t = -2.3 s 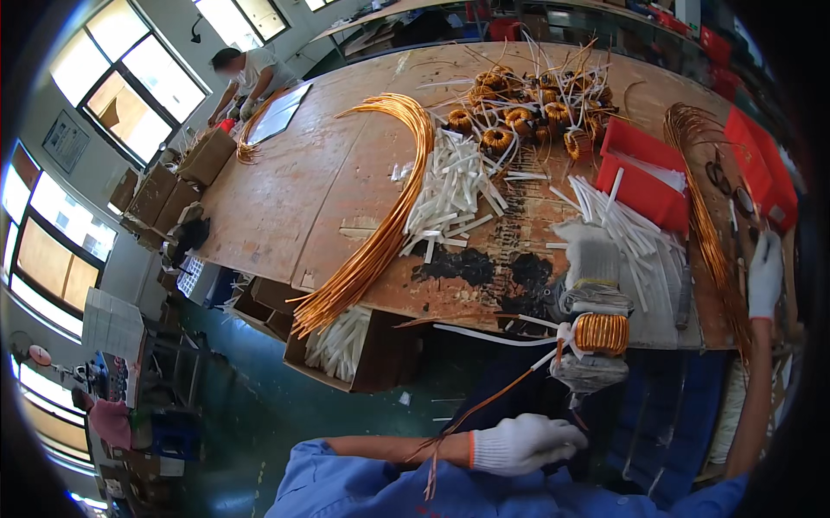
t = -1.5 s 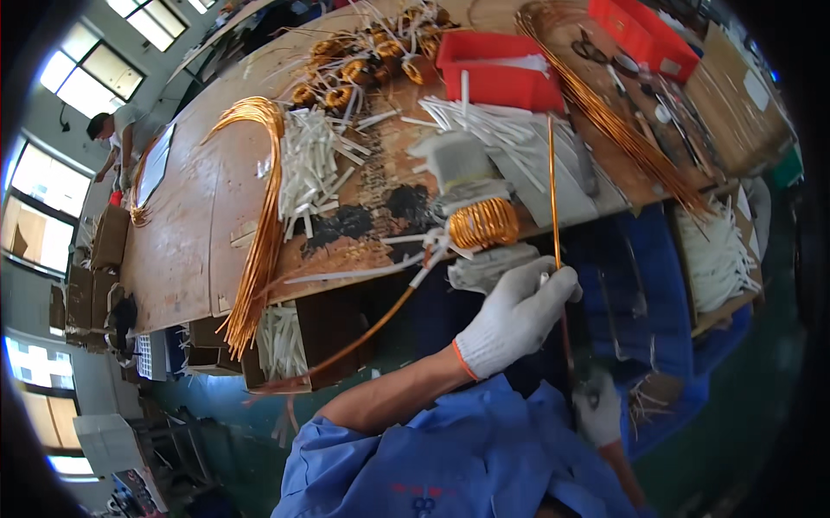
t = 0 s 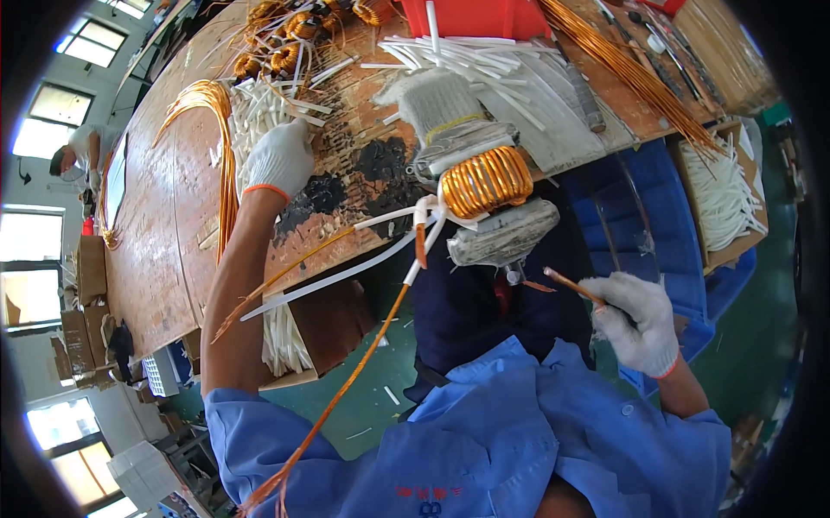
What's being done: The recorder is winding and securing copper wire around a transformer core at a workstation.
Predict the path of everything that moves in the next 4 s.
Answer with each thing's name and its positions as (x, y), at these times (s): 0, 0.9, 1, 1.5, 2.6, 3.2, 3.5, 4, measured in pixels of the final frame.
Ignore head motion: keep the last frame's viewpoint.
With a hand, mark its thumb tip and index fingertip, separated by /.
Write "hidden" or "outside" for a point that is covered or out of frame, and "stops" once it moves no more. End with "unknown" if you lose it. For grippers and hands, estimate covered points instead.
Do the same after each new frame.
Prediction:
long copper wire strand: (590, 295) (519, 344) (520, 348) (541, 349) (540, 241) (538, 224) (520, 244) hidden
short white insulating sleeve: hidden (464, 343) (467, 349) hidden (461, 159) (441, 161) (451, 193) hidden
left hand: (305, 136)/(302, 133) (478, 352)/(492, 314) (479, 357)/(496, 320) (487, 333)/(523, 282) (390, 164)/(402, 131) (387, 153)/(408, 136) (431, 250)/(432, 212) (427, 247)/(427, 237)
right hand: (594, 312)/(585, 289) (545, 357)/(543, 332) (547, 360)/(546, 338) (555, 365)/(554, 339) (549, 262)/(534, 219) (550, 267)/(536, 217) (531, 275)/(516, 228) (393, 229)/(392, 200)

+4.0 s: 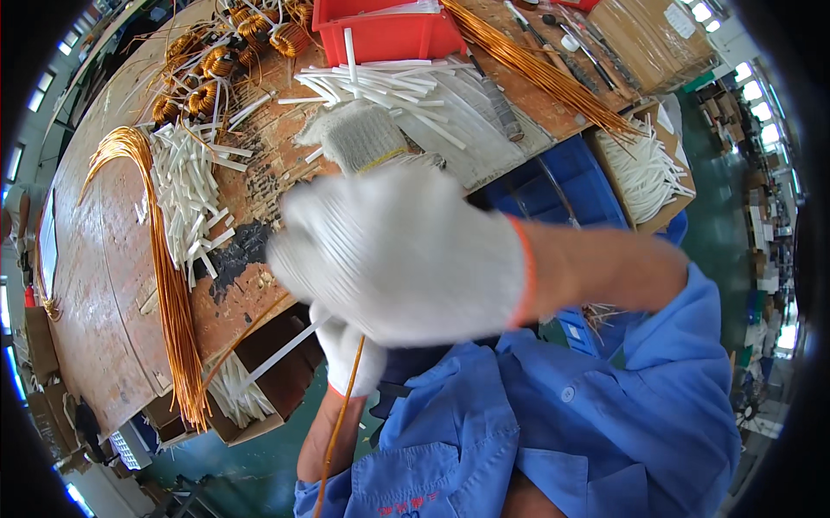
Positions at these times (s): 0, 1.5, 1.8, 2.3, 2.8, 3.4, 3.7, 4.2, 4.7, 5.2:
copper-wound toroidal core: hidden (424, 220) (425, 225) (438, 207) (432, 221) (423, 211) (435, 204) (418, 202) (413, 231) (413, 231)
short white insulating sleeve: hidden (364, 215) (357, 249) (358, 247) (360, 244) (343, 254) (355, 245) (348, 255) stops
white cable tie: hidden hidden hidden hidden (550, 202) (459, 251) (433, 239) (403, 245) (406, 251) (387, 261)
left hand: (370, 284)/(367, 272) (366, 227)/(371, 248) (380, 273)/(339, 255) (363, 194)/(368, 212) (356, 252)/(345, 219) (342, 248)/(344, 221) (353, 251)/(372, 230) (365, 256)/(378, 237) (389, 302)/(377, 302) (400, 295)/(380, 280)
right hand: (341, 279)/(335, 252) (446, 8)/(448, 8) (449, 20)/(439, 20) (463, 14)/(469, 17) (683, 294)/(681, 277) (530, 355)/(495, 353) (484, 291)/(460, 295) (428, 255)/(405, 240) (406, 269)/(403, 239) (408, 289)/(390, 269)

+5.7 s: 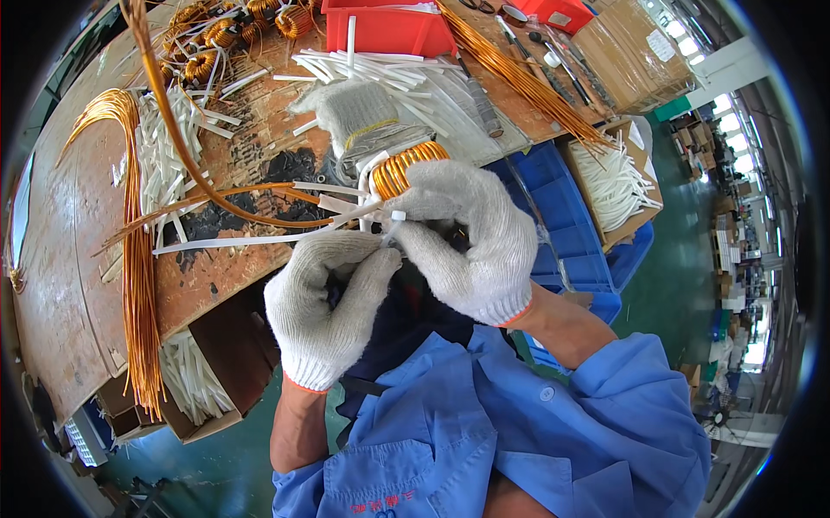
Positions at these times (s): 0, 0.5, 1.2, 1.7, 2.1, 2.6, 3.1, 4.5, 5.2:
long copper wire strand: (463, 236) (463, 236) (463, 236) (463, 236) (463, 236) (449, 207) hidden (525, 169) (314, 119)
white cable tie: (396, 220) (390, 222) (476, 161) (476, 161) (476, 161) (476, 161) hidden hidden hidden
left hand: (383, 257)/(368, 242) (392, 253)/(382, 238) (345, 165)/(344, 168) (344, 137)/(347, 125) (373, 218)/(352, 190) (428, 220)/(380, 144) (406, 240)/(371, 189) (384, 217)/(359, 157) (423, 212)/(379, 154)
right hand: (397, 229)/(410, 188) (422, 231)/(410, 213) (402, 258)/(399, 304) (439, 255)/(441, 278) (436, 253)/(442, 278) (452, 220)/(471, 199) (287, 204)/(309, 234) (357, 266)/(357, 238) (552, 116)/(543, 125)

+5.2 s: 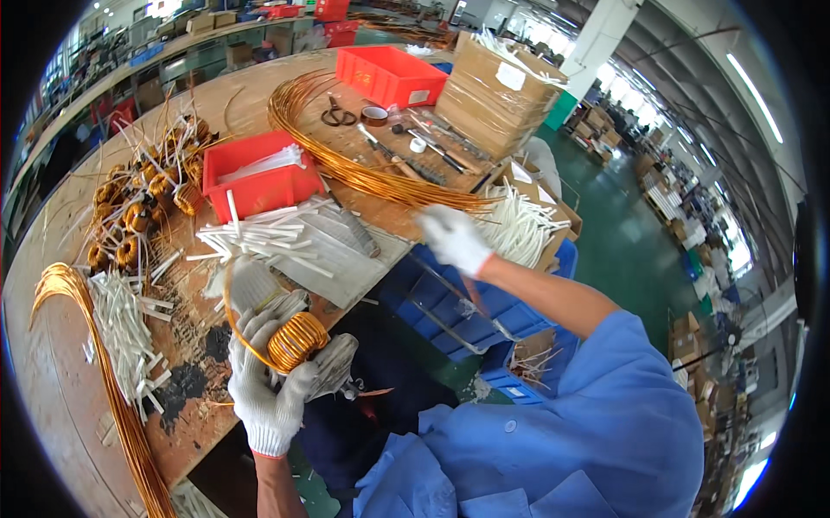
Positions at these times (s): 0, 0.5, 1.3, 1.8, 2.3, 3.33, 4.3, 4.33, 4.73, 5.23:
copper-wound toroidal core: (297, 341) (304, 339) (294, 337) (282, 324) (298, 340) (298, 340) (301, 336) (301, 336) (296, 334) (286, 329)
long copper wire strand: (230, 291) (87, 308) (167, 249) (429, 402) (443, 411) (201, 273) outside outside (343, 510) (366, 493)
left hand: (316, 363)/(275, 325) (327, 367)/(279, 322) (262, 351)/(267, 322) (246, 332)/(241, 309) (392, 460)/(350, 456) (192, 245)/(250, 234) (315, 356)/(256, 301) (315, 356)/(255, 300) (299, 349)/(253, 304) (255, 322)/(256, 313)
right hand: (421, 217)/(418, 227) (158, 189)/(160, 201) (372, 472)/(368, 463) (547, 412)/(544, 430) (496, 303)/(472, 294) (347, 379)/(314, 374) outside outside (348, 517)/(356, 483) (370, 505)/(378, 499)

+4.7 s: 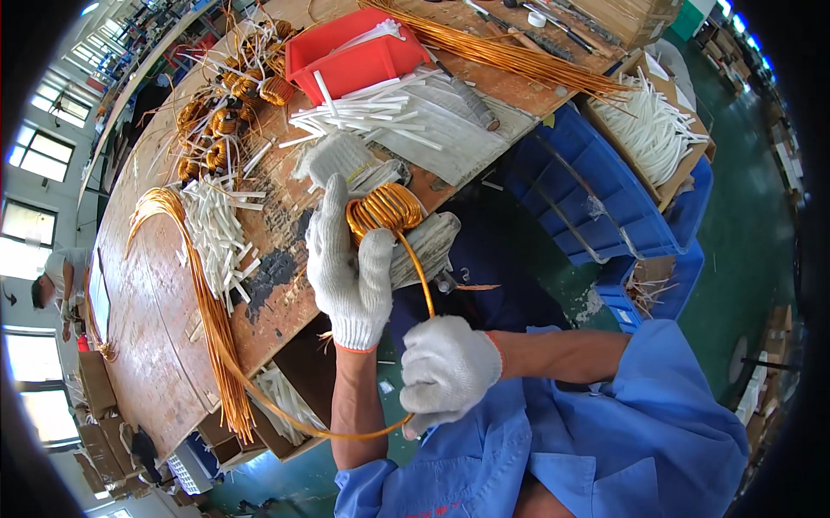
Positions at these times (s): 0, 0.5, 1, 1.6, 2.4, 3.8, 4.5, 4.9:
long copper wire strand: (405, 421) (432, 412) (615, 318) (205, 114) (197, 121) (96, 156) (135, 94) (202, 91)
left hand: (384, 229)/(333, 181) (335, 200)/(342, 192) (552, 358)/(493, 357) (237, 203)/(305, 99) (202, 4)/outside unknown
right hand: (408, 431)/(428, 393) (428, 427)/(441, 421) (677, 41)/(653, 27) (296, 105)/(325, 123) (319, 185)/(343, 175) (312, 116)/(302, 111) (273, 115)/(279, 115) (314, 156)/(338, 169)

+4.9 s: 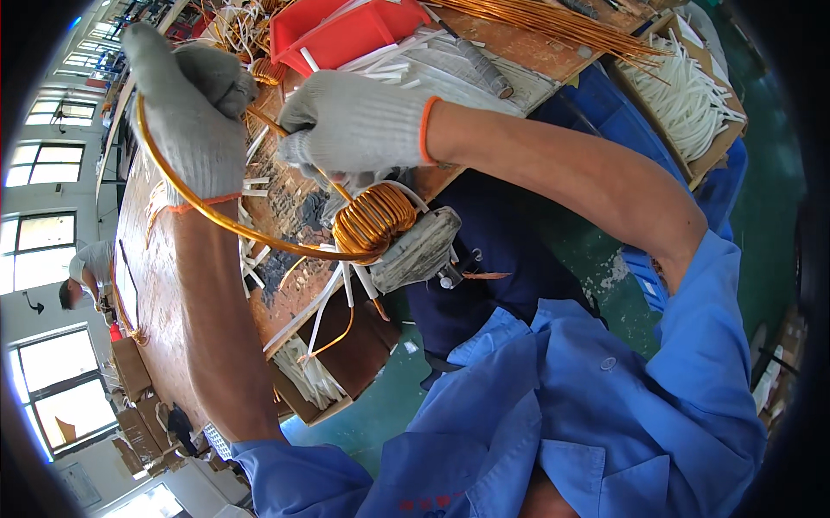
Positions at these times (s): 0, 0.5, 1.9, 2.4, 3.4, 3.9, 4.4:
long copper wire strand: (145, 136) (228, 191) (577, 286) (609, 248) (399, 31) (364, 136) (603, 297)
left hand: (142, 38)/(207, 71) (280, 104)/(314, 143) (360, 217)/(328, 184) (209, 167)/(217, 152) (416, 235)/(278, 144) (386, 99)/(330, 116) (342, 189)/(331, 171)
right hand: (287, 162)/(317, 169) (440, 257)/(424, 249) (612, 267)/(602, 344) (633, 241)/(610, 304) (282, 62)/(298, 92) (373, 122)/(369, 121) (594, 305)/(567, 306)

